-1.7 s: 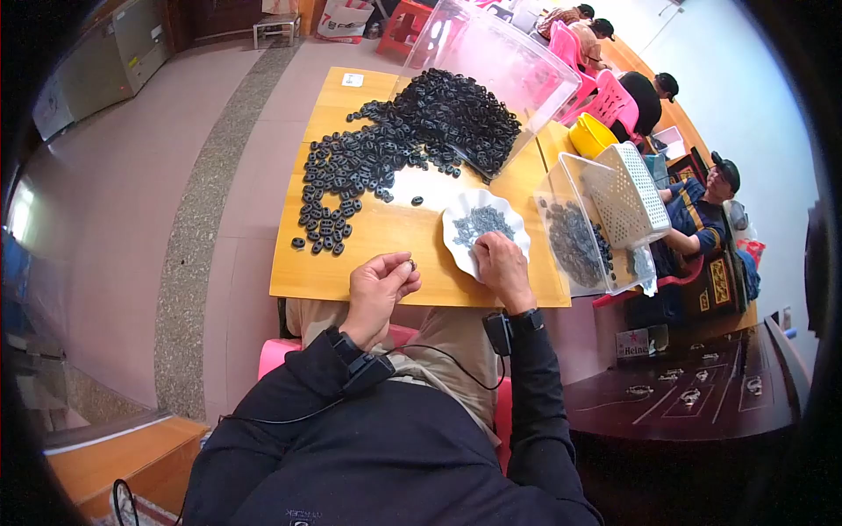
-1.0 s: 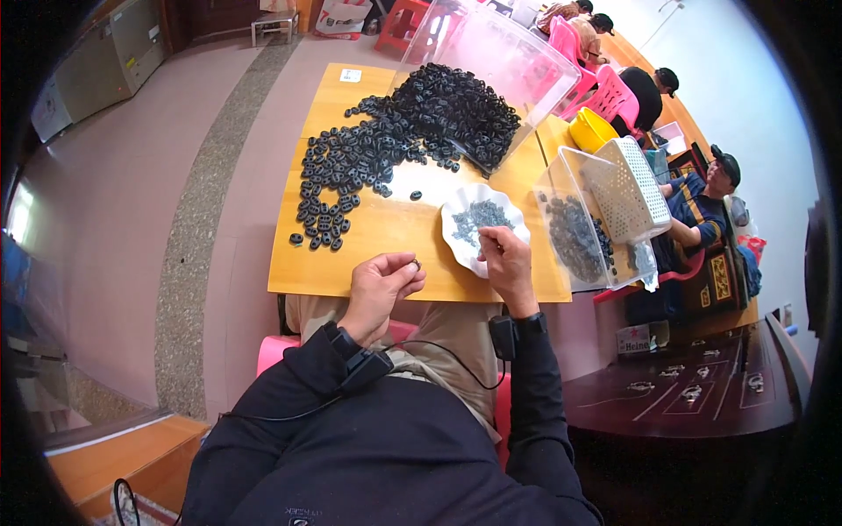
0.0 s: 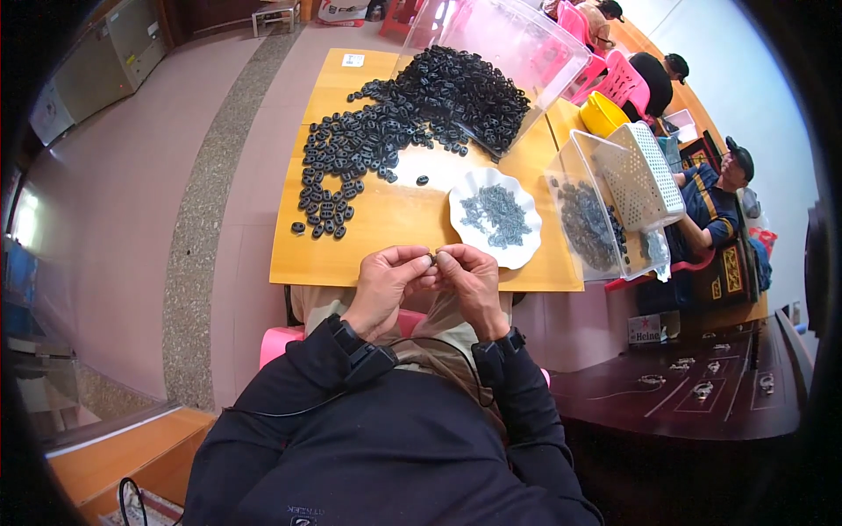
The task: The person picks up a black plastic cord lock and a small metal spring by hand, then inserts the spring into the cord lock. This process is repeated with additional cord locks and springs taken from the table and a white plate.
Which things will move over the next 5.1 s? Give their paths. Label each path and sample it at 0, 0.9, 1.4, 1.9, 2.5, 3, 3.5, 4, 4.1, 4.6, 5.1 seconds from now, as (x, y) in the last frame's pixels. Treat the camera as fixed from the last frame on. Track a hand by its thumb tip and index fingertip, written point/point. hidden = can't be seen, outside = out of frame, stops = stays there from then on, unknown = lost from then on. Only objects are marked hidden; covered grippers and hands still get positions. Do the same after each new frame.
black oval cord lock body: (422, 180) (422, 180) (422, 180) (422, 180) (422, 180) (419, 199) (415, 219) (411, 240) (413, 241) stops
black cord lock plunger: (432, 259) (433, 260) (431, 261) (432, 261) (428, 257) (389, 231) (391, 229) (400, 234) (401, 234) (404, 241) (407, 249)
left hand: (424, 259)/(428, 252) (426, 261)/(430, 255) (425, 263)/(429, 257) (427, 261)/(430, 256) (424, 258)/(427, 251) (386, 233)/(383, 225) (385, 230)/(383, 224) (393, 235)/(391, 227) (393, 236)/(392, 229) (397, 243)/(397, 237) (400, 251)/(401, 246)
right hand: (445, 253)/(437, 253) (445, 256)/(438, 258) (440, 262)/(438, 263) (444, 259)/(438, 258) (448, 254)/(440, 249) (419, 193)/(419, 188) (418, 193)/(426, 195) (420, 241)/(412, 231) (421, 245)/(413, 232) (417, 252)/(415, 236) (422, 257)/(419, 245)

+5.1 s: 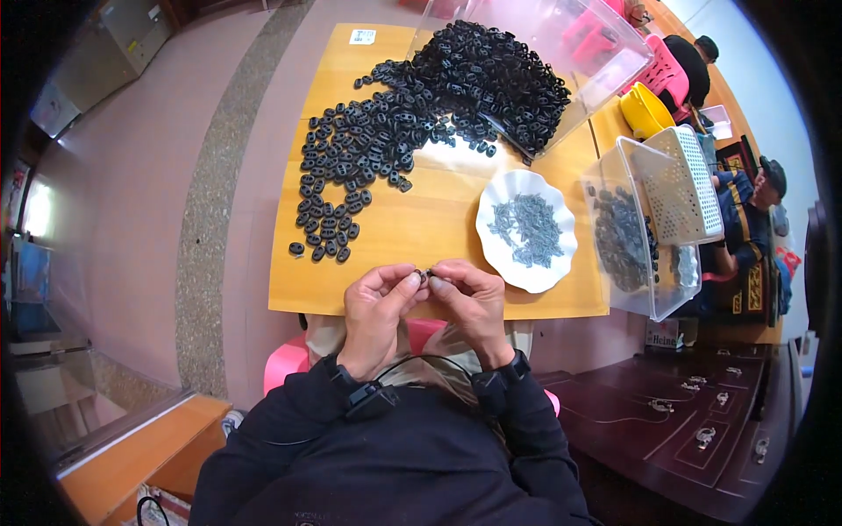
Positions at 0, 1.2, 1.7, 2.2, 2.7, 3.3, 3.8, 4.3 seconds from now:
black oval cord lock body: (430, 275) (434, 282) (443, 276) (442, 279) (439, 284) stops
black cord lock plunger: (420, 275) (421, 280) (425, 283) (429, 287) (431, 288) hidden hidden hidden
left hand: (412, 277)/(412, 269) (413, 283)/(417, 275) (418, 284)/(420, 275) (421, 287)/(424, 279) (424, 288)/(427, 282) (427, 291)/(431, 283) stops
right hand: (436, 281)/(434, 268) (438, 296)/(432, 275) (446, 291)/(442, 267) (444, 295)/(440, 268) (442, 300)/(437, 274) (442, 302)/(436, 277) (444, 308)/(439, 285) (440, 303)/(434, 278)

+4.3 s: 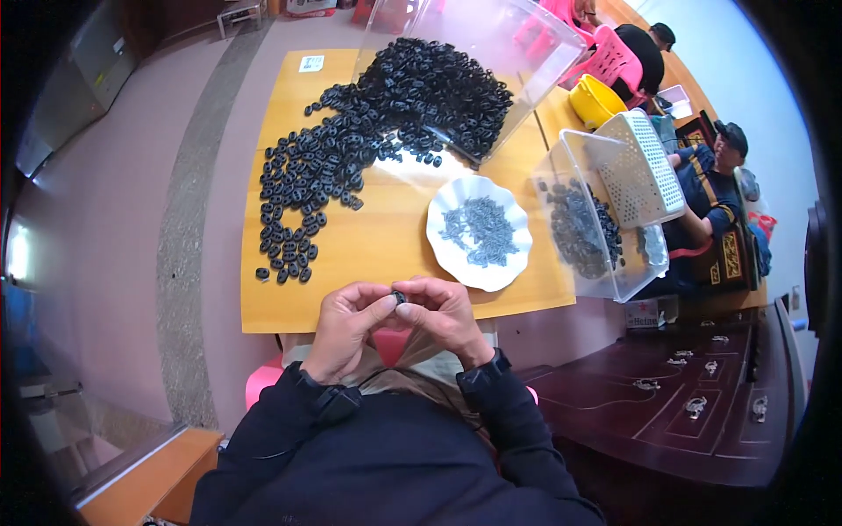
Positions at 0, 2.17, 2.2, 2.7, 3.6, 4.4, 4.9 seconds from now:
left hand: (390, 301)/(394, 292) (369, 276)/(376, 275) (369, 277)/(376, 276) (378, 281)/(383, 278) (389, 288)/(391, 276) (386, 286)/(389, 280) (409, 300)/(414, 292)
right hand: (401, 310)/(393, 288) (398, 275)/(399, 265) (405, 272)/(406, 262) (469, 241)/(472, 240) (473, 243)/(475, 242) (475, 244)/(479, 244) (425, 286)/(425, 289)

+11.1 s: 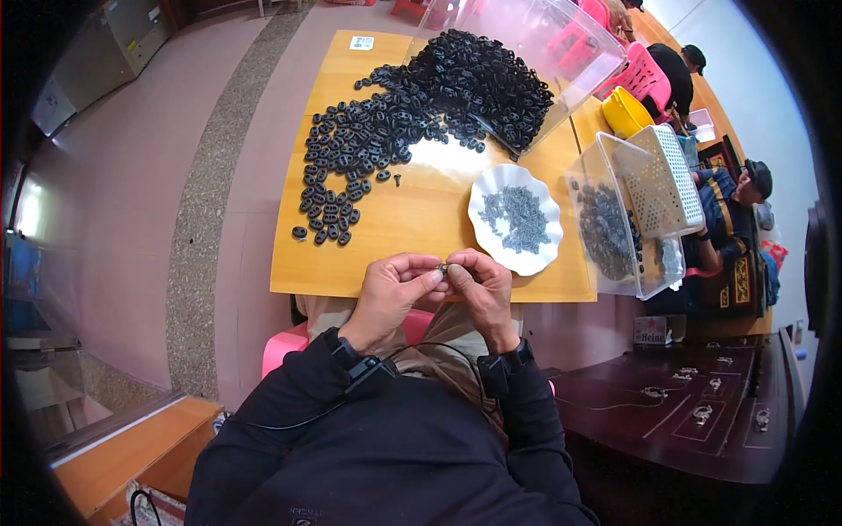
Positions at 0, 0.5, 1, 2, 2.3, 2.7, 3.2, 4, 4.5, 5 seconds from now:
black cord lock plunger: (442, 267) (436, 264) (434, 263) (435, 266) (437, 268) (437, 271) (436, 271) (413, 243) (402, 236) (404, 237)
black oval cord lock body: (383, 176) (383, 176) (383, 176) (383, 176) (383, 176) (383, 176) (383, 176) (383, 176) (403, 201) (425, 227)
left hand: (434, 273)/(439, 263) (431, 272)/(434, 259) (429, 269)/(433, 259) (435, 274)/(436, 264) (433, 272)/(435, 263) (432, 272)/(435, 265) (431, 272)/(433, 265) (407, 249)/(409, 241) (393, 241)/(392, 232) (398, 239)/(398, 233)
right hand: (453, 266)/(448, 265) (451, 268)/(447, 266) (448, 268)/(445, 267) (447, 273)/(442, 274) (451, 271)/(445, 268) (453, 269)/(447, 270) (446, 271)/(444, 273) (427, 218)/(424, 216) (390, 183)/(392, 177) (432, 228)/(428, 211)

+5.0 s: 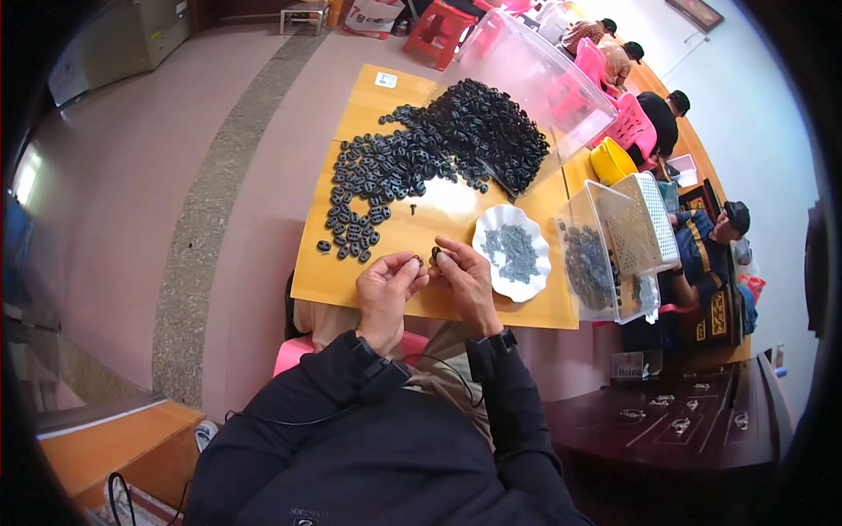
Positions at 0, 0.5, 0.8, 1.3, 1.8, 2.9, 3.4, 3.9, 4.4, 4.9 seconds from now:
black cord lock plunger: (418, 260) (429, 271) (430, 275) (431, 280) (432, 282) (433, 283) (435, 286) (437, 287) stops
black oval cord lock body: (435, 254) (443, 277) (445, 278) (445, 281) (447, 282) (443, 285) stops
left hand: (413, 261)/(413, 256) (421, 272)/(421, 265) (423, 275)/(424, 269) (426, 279)/(426, 274) (426, 281)/(427, 277) (426, 283)/(427, 278) (430, 285)/(432, 281) (432, 286)/(433, 283) stops
right hand: (442, 255)/(437, 240) (441, 285)/(441, 269) (444, 288)/(443, 271) (443, 291)/(442, 273) (447, 291)/(444, 272) (440, 295)/(443, 278) (448, 296)/(447, 276) stops

